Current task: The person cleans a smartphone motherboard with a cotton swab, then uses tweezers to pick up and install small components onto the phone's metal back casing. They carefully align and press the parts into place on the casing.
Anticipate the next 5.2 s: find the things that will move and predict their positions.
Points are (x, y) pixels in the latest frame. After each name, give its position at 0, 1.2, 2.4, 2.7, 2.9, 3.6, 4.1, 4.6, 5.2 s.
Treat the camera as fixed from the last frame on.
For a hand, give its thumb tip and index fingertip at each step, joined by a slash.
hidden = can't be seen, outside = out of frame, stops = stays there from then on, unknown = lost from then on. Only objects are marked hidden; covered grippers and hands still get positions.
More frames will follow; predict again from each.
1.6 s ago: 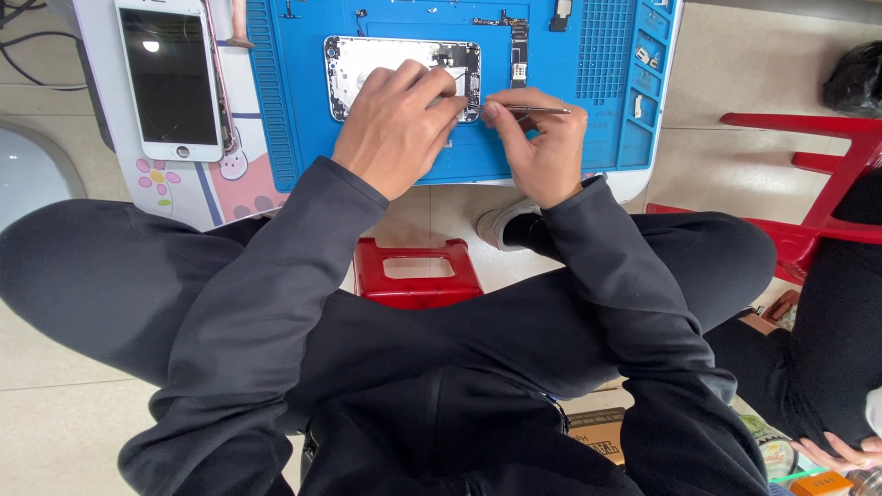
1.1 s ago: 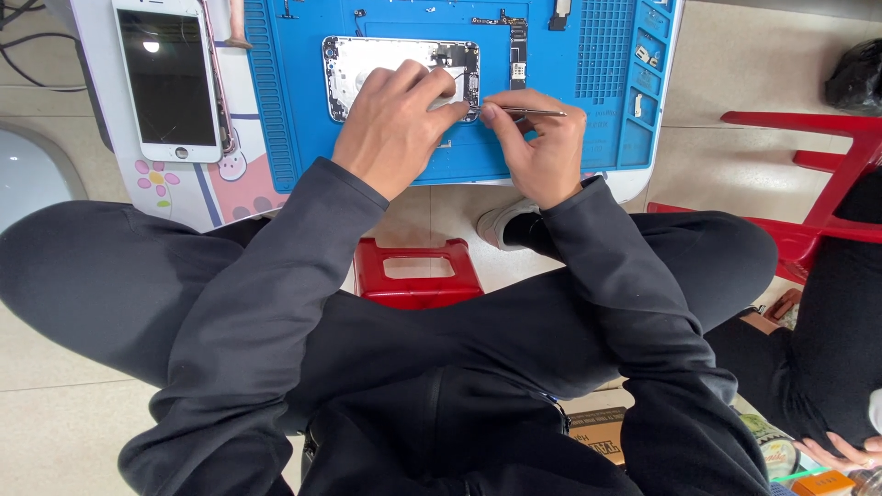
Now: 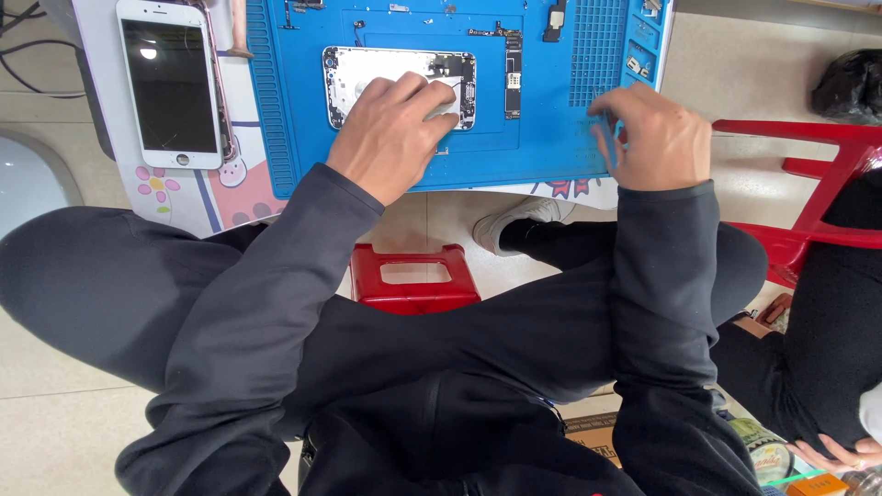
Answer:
metal tweezers: (609, 142) (589, 120) stops
silver precision screwdriver: hidden outside (531, 104) (536, 87) (517, 99) (507, 100) (501, 104) (476, 98) (467, 92)
left hand: (433, 132)/(449, 118) (463, 144)/(460, 123) (456, 119)/(463, 121) (454, 120)/(463, 118) (454, 122)/(463, 117) (458, 120)/(464, 115) (461, 121)/(463, 118) (457, 119)/(461, 122) (453, 119)/(459, 120)
right hand: (596, 120)/(599, 112) outside (510, 101)/(514, 91) (514, 86)/(515, 80) (496, 102)/(495, 94) (488, 105)/(488, 96) (476, 100)/(488, 81) (477, 81)/(477, 80) (479, 79)/(467, 67)

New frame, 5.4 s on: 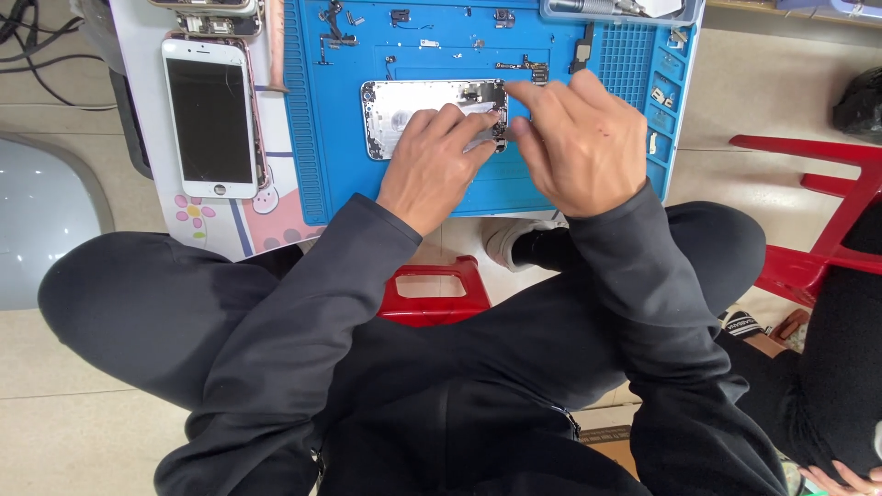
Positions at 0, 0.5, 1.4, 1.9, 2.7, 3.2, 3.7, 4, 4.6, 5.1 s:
metal tweezers: (633, 184) (633, 184) (633, 184) (633, 184) (633, 184) (633, 184) (633, 184) (633, 184) (634, 198) (632, 226)
silver precision screwdriver: (502, 134) (501, 134) (511, 136) (507, 137) (542, 126) (589, 57) (628, 1) (622, 2) hidden hidden
right hand: (515, 115)/(512, 84) (514, 116)/(507, 109) (528, 118)/(520, 92) (515, 116)/(505, 98) (566, 99)/(551, 82) unknown

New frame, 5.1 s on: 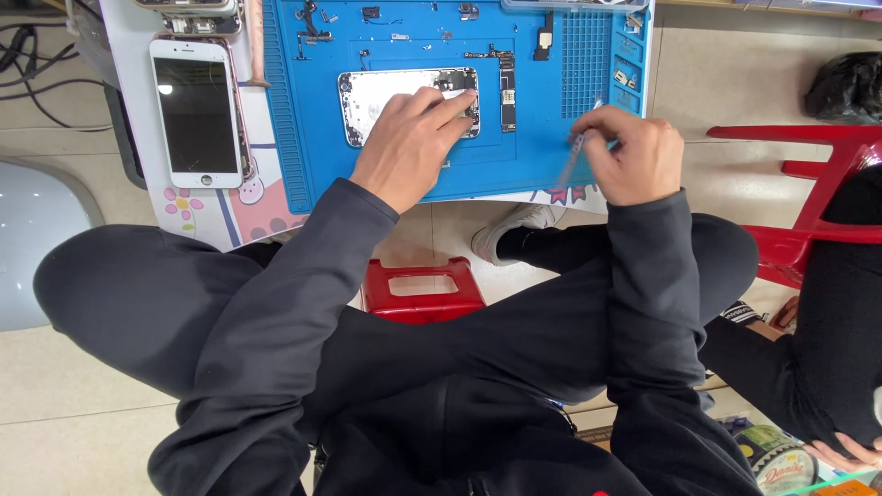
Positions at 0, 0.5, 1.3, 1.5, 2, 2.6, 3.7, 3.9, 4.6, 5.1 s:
metal tweezers: (572, 158) (582, 127) (480, 143) (425, 162) (410, 167) (469, 130) (572, 125) (542, 151) (535, 148) (533, 148)
tiny metal phone component: hidden hidden (383, 174) (383, 174) (368, 176) (407, 142) (460, 132) (467, 129) (471, 132) (473, 134)
left hand: (442, 135)/(469, 123) (456, 139)/(472, 123) (381, 111)/(381, 114) (328, 94)/(341, 84) (335, 114)/(358, 110) (408, 139)/(407, 126) (462, 130)/(455, 130) (467, 131)/(462, 129) (466, 136)/(468, 129) (465, 138)/(474, 128)
right hand: (597, 132)/(574, 135) (551, 123)/(548, 124) (451, 143)/(455, 137) (401, 166)/(400, 164) (391, 171)/(391, 167) (438, 130)/(438, 133) (533, 121)/(535, 115) (504, 142)/(511, 139) (493, 143)/(499, 137) (493, 144)/(497, 136)

